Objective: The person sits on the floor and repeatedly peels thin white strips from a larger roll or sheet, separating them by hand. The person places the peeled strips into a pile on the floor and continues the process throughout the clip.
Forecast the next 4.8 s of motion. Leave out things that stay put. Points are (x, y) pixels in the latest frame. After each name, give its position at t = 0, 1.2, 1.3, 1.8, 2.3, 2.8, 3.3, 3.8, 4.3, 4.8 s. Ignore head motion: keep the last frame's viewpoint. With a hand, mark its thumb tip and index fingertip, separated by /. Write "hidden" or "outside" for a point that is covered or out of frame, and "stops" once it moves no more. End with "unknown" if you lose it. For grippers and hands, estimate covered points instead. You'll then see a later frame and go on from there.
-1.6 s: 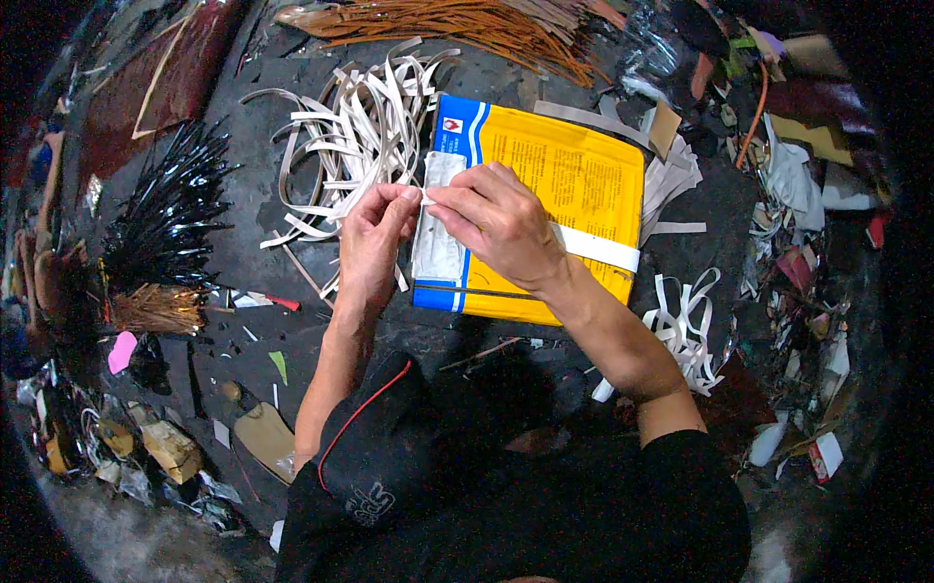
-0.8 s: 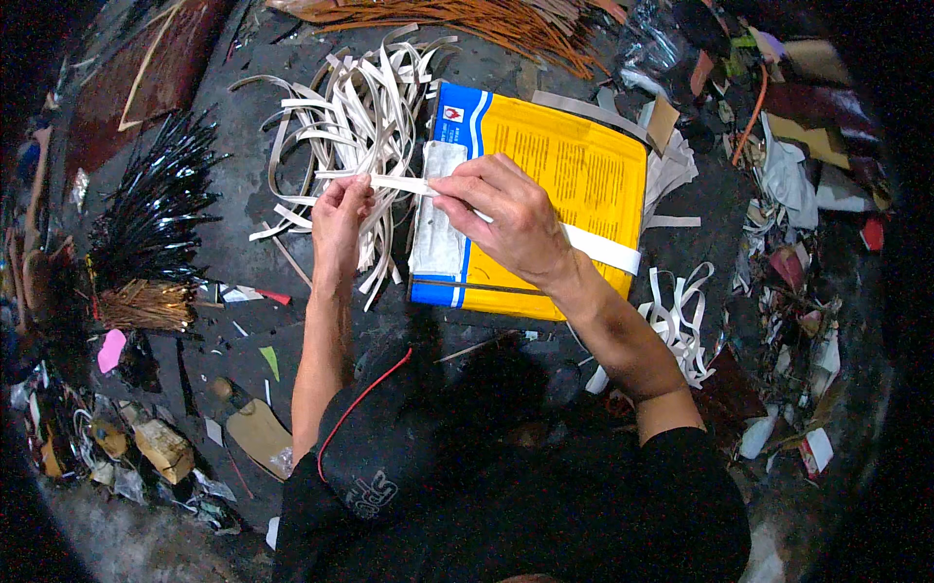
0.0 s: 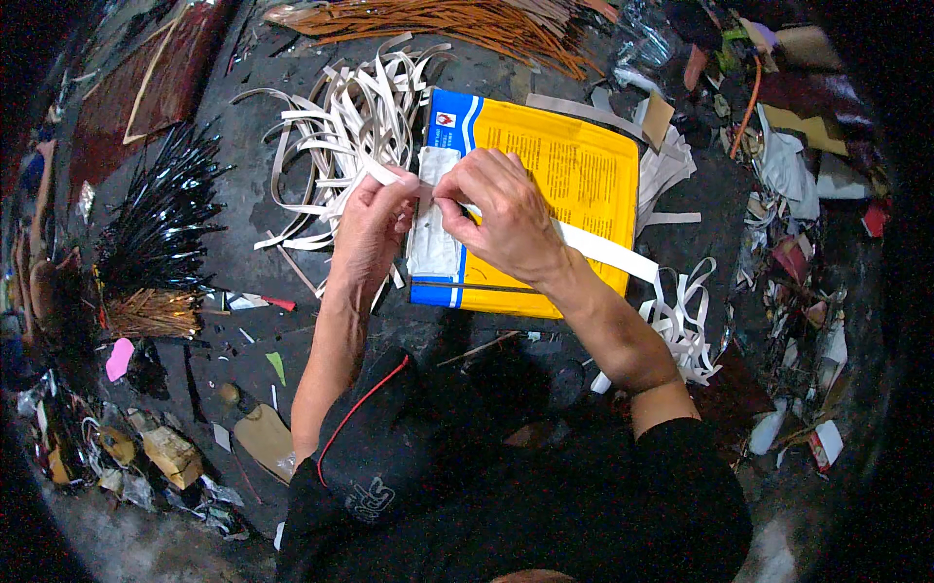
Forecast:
white strip: (566, 235) (557, 241) (571, 248) (480, 212) (589, 257) (477, 251) (446, 207) (477, 210) stops
left hand: (404, 176)/(405, 178) (408, 195)/(408, 202) (407, 192)/(411, 201) (428, 200)/(418, 206) (431, 202)/(417, 203) (430, 195)/(431, 202) (381, 188)/(382, 178) (410, 194)/(407, 186) (383, 184)/(391, 184) (389, 186)/(399, 201)
right hand: (448, 209)/(454, 193) (430, 219)/(441, 211) (431, 220)/(442, 212) (446, 199)/(444, 188) (445, 194)/(457, 188) (459, 196)/(463, 196) (523, 236)/(531, 208) (463, 218)/(470, 192) (443, 211)/(449, 198) (447, 210)/(448, 194)

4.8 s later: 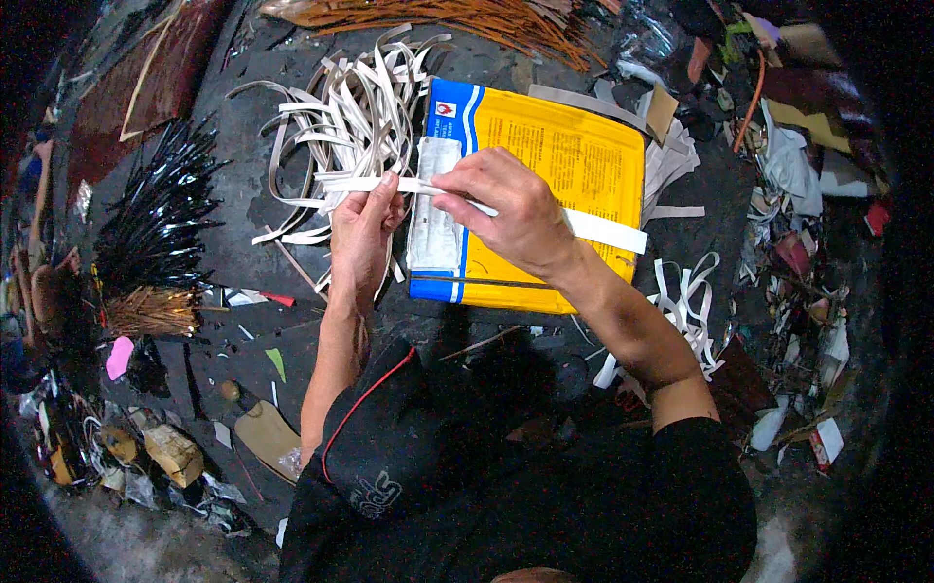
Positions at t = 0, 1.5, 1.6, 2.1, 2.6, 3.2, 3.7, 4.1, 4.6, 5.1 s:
white strip: (479, 206) (417, 186) (416, 184) (411, 185) (396, 186) (378, 184) (357, 179) (346, 173) (272, 71) hidden
left hand: (388, 178)/(398, 193) (348, 172)/(363, 183) (342, 170)/(369, 178) (383, 179)/(389, 191) (356, 184)/(361, 191) (331, 183)/(334, 187) (361, 172)/(384, 176) (424, 176)/(410, 180) (298, 101)/(303, 64) (375, 186)/(370, 151)
right hand: (447, 202)/(448, 185) (445, 205)/(445, 187) (445, 205)/(445, 188) (447, 205)/(449, 190) (447, 203)/(448, 189) (453, 201)/(449, 190) (458, 202)/(446, 186) (452, 215)/(454, 174) (602, 182)/(609, 130) (656, 315)/(662, 317)

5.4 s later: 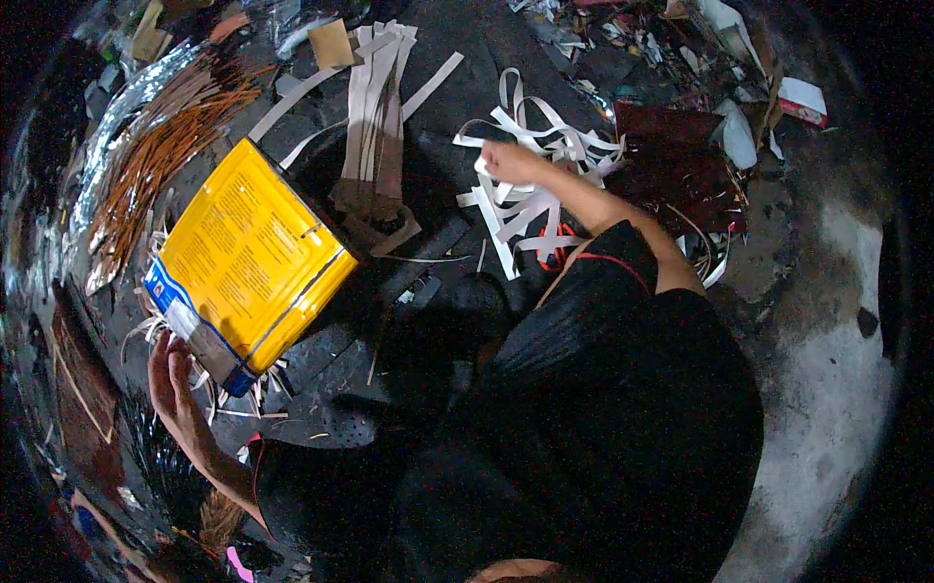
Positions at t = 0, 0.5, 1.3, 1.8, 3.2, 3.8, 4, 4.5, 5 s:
white strip: (473, 141) (348, 249) (236, 294) (259, 259) (242, 259) (240, 260) (246, 256) (249, 257) (216, 295)
left hand: (170, 356)/(164, 334) (339, 304)/(351, 241) (186, 348)/(179, 340) (192, 341)/(195, 340) (179, 324)/(188, 320) (180, 324)/(189, 322) (183, 325)/(192, 322) (179, 335)/(187, 329) (183, 323)/(193, 324)
right hand: (490, 170)/(491, 166) (384, 189)/(357, 191) (286, 199)/(281, 185) (196, 324)/(189, 320) (191, 318)/(184, 313) stops

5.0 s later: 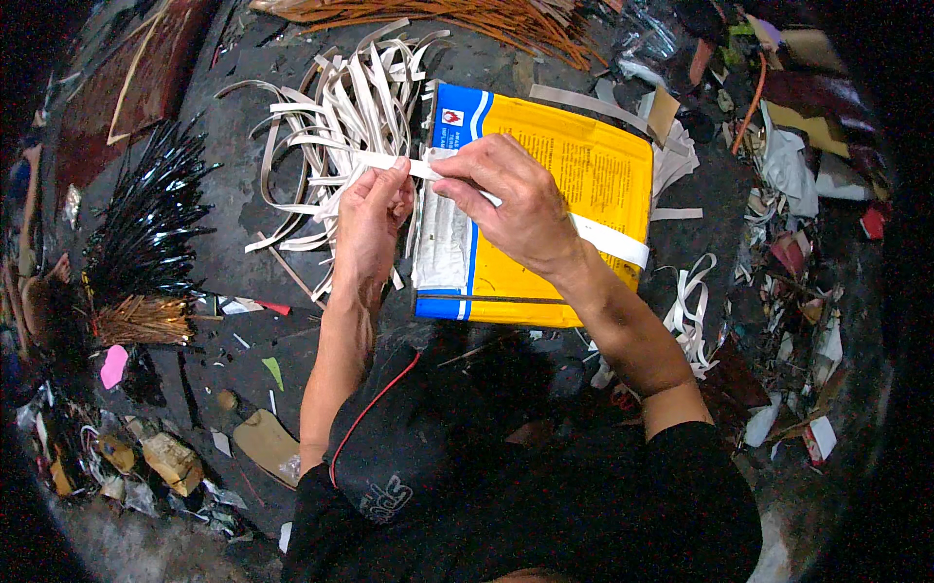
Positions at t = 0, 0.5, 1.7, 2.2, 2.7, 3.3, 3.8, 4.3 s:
white strip: (493, 200) (494, 203) (421, 170) (425, 174) (422, 172) (393, 166) (366, 171) (373, 160)
left hand: (399, 162)/(404, 176) (370, 162)/(372, 171) (352, 156)/(365, 164) (394, 165)/(399, 178) (394, 162)/(388, 176) (412, 165)/(416, 180) (383, 166)/(388, 178) (431, 166)/(421, 177)
right hand: (448, 187)/(449, 169) (452, 191)/(449, 173) (449, 187)/(449, 172) (450, 190)/(449, 175) (460, 186)/(459, 174) (455, 196)/(463, 183) (453, 196)/(453, 182) (473, 206)/(469, 167)

